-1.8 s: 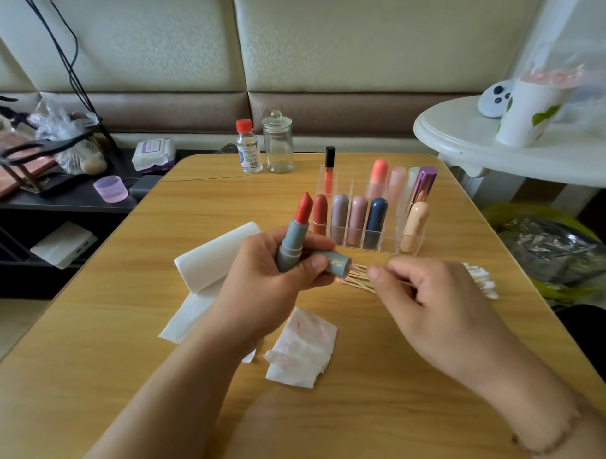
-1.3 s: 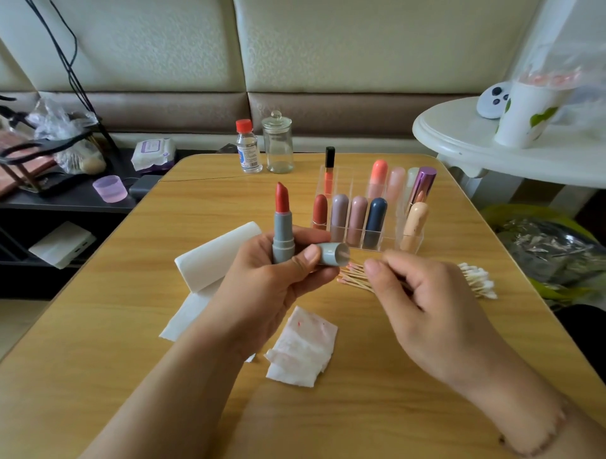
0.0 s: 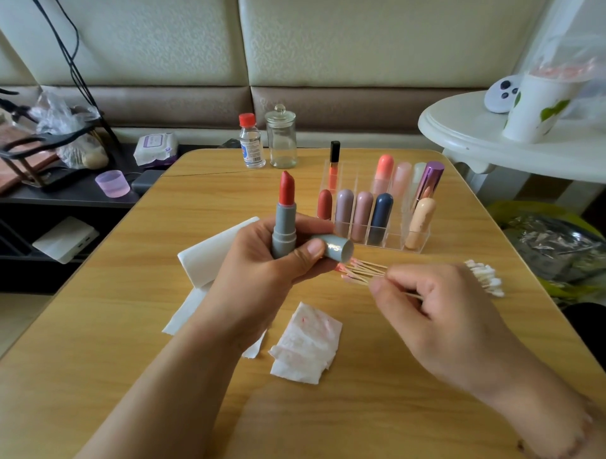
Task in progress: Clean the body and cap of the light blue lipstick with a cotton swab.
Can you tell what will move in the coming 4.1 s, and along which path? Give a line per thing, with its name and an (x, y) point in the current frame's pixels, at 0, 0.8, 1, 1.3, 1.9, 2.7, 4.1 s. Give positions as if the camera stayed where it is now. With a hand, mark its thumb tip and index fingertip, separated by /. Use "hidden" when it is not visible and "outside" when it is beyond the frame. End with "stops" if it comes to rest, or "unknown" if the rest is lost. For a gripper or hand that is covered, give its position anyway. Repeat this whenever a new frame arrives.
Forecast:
light blue lipstick: (285, 227) (288, 230) (297, 237) stops
light blue lipstick cap: (334, 248) (335, 252) (344, 262) (341, 261) (341, 258) (347, 262) (339, 258)
wooden cotton swab: (372, 274) (378, 264) (373, 265) (367, 276) (376, 266) (374, 267) (357, 271)
left hand: (327, 248)/(333, 233) (324, 251)/(333, 237) (339, 255)/(339, 245) (331, 255)/(338, 242) (330, 252)/(337, 243) (337, 253)/(341, 244) (327, 245)/(348, 248)
right hand: (373, 274)/(420, 320) (380, 263)/(421, 314) (377, 262)/(415, 314) (368, 274)/(409, 322) (382, 260)/(428, 308) (379, 264)/(414, 314) (365, 276)/(354, 294)

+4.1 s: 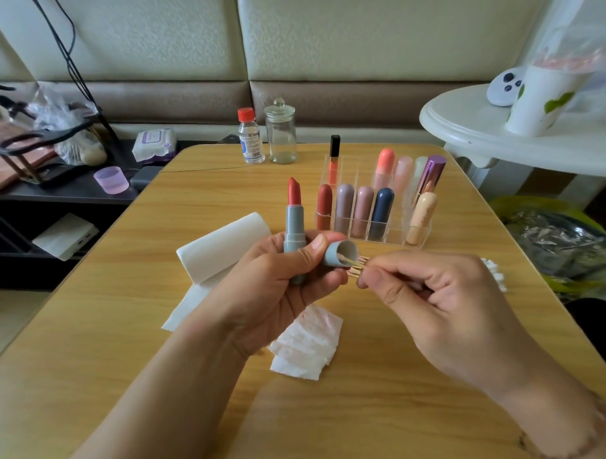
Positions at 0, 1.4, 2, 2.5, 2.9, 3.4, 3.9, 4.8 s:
light blue lipstick: (294, 232) (272, 223) (298, 235) (298, 234) (302, 238) (300, 236) (304, 240) (306, 240)
light blue lipstick cap: (339, 254) (318, 235) (343, 258) (343, 261) (344, 264) stops
wooden cotton swab: hidden hidden (387, 265) (369, 268) (371, 272) (367, 276) (370, 275) (370, 271)
left hand: (327, 241)/(348, 243) (307, 227)/(317, 225) (331, 248)/(343, 246) (332, 251)/(340, 246) (336, 255)/(343, 247) (332, 256)/(339, 247) (337, 261)/(344, 250) (337, 258)/(342, 249)
right hand: (365, 272)/(354, 290) (435, 258)/(437, 260) (364, 263)/(357, 268) (366, 268)/(364, 284) (369, 275)/(375, 304) (363, 280)/(372, 312) (366, 279)/(378, 314) (371, 268)/(377, 298)

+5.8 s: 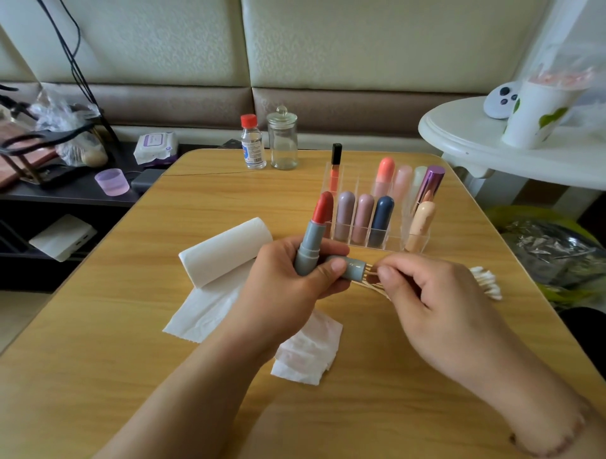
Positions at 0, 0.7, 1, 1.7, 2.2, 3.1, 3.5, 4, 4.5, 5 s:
light blue lipstick: (310, 245) (305, 241) (291, 233) (291, 235) (277, 228) (263, 229) (305, 246) (305, 240) (346, 235) (339, 245)
light blue lipstick cap: (352, 270) (346, 264) (333, 254) (334, 259) (314, 230) (314, 229) (356, 263) (396, 253) (404, 242) (402, 253)
wooden cotton swab: (374, 274) (372, 266) (381, 262) (374, 271) (374, 252) (370, 282) hidden hidden hidden hidden
left hand: (343, 263)/(347, 255) (336, 259)/(341, 249) (323, 250)/(329, 242) (321, 251)/(327, 245) (316, 227)/(330, 226) (303, 226)/(315, 219) (344, 249)/(360, 245) (338, 230)/(360, 200) (323, 219)/(368, 205) (342, 236)/(362, 231)
right hand: (376, 268)/(374, 295) (382, 263)/(369, 284) (394, 263)/(383, 286) (381, 279)/(375, 302) (399, 256)/(376, 254) (372, 289)/(373, 299) (356, 282)/(363, 225) (379, 264)/(361, 261) (360, 266)/(369, 267) (354, 263)/(355, 253)

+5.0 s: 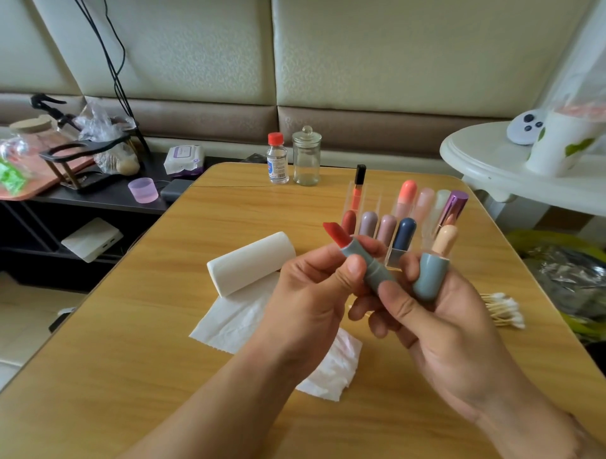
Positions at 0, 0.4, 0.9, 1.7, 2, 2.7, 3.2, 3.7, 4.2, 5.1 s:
light blue lipstick: (366, 265) (371, 263) (372, 265) (376, 270) (371, 260) (390, 262) (408, 267) (401, 271) (421, 260) (417, 247)
light blue lipstick cap: (430, 277) (453, 278) (456, 278) (437, 289) (441, 284) (448, 258) (435, 257) (429, 261) (443, 251) (426, 227)
left hand: (370, 256)/(388, 252) (376, 255)/(383, 251) (371, 254)/(380, 244) (386, 264)/(395, 258) (384, 253)/(406, 244) (373, 268)/(371, 254) (396, 283)/(381, 256) (396, 285)/(372, 269) (394, 283)/(383, 266) (385, 297)/(386, 280)
right hand: (383, 284)/(382, 273) (396, 274)/(417, 284) (397, 277)/(429, 283) (378, 278)/(410, 301) (386, 275)/(401, 292) (428, 266)/(427, 241) (423, 269)/(445, 235) (417, 281)/(438, 251) (450, 263)/(442, 237) (419, 234)/(417, 210)

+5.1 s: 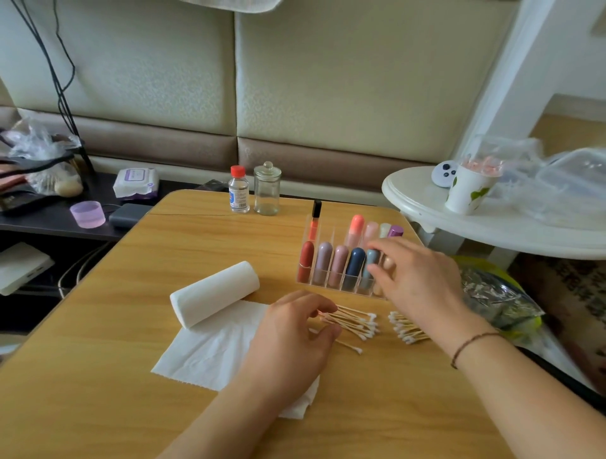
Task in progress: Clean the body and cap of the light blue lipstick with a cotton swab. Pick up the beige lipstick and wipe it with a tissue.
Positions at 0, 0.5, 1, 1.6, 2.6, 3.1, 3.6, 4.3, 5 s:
beige lipstick: hidden (381, 284) (330, 302) (327, 308) (303, 270) (338, 283) (331, 287) (327, 291) (336, 298)
beige lipstick cap: (388, 264) (387, 263) (339, 292) (347, 301) (316, 342) stops
left hand: (340, 320)/(341, 304) (338, 314)/(338, 301) (339, 307)/(344, 286) (354, 314)/(343, 290) (306, 272)/(316, 249) (304, 266)/(318, 252) (334, 284)/(329, 276) (331, 286)/(334, 284) (333, 291)/(339, 285)
right hand: (367, 262)/(365, 242) (378, 266)/(388, 260) (327, 296)/(329, 295) (337, 293)/(330, 306) (334, 314)/(329, 297) (363, 293)/(322, 315) (351, 294)/(320, 319) (342, 303)/(315, 324) (358, 286)/(333, 345)

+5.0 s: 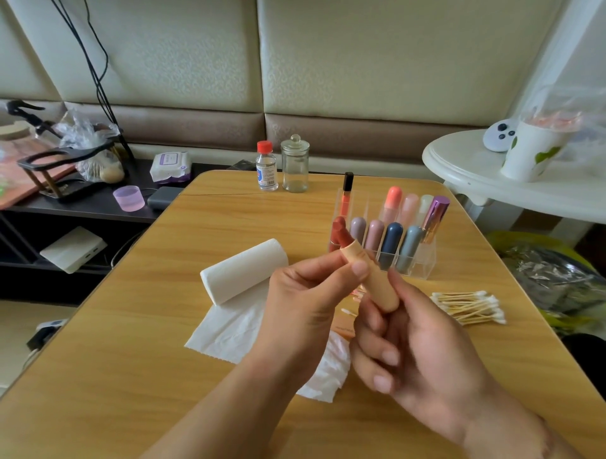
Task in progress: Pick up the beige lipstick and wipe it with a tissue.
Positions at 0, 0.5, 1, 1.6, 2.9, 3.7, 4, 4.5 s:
beige lipstick: (370, 275) (368, 268) (409, 245) (381, 253) (370, 276) (368, 276) stops
stained folded white tissue: (328, 369) (328, 369) (320, 362) (356, 280) (360, 287) (356, 287) stops
left hand: (366, 268)/(374, 262) (372, 262)/(378, 258) (334, 355)/(319, 322) (369, 270)/(352, 271) (361, 257)/(382, 268) (360, 253)/(379, 265) (358, 251)/(374, 265) (354, 250)/(375, 265)
right hand: (396, 263)/(367, 327) (399, 268)/(366, 320) (441, 257)/(393, 291) (393, 273)/(378, 306) (391, 275)/(360, 328) (391, 266)/(359, 335) (368, 278)/(348, 317) (366, 293)/(360, 328)

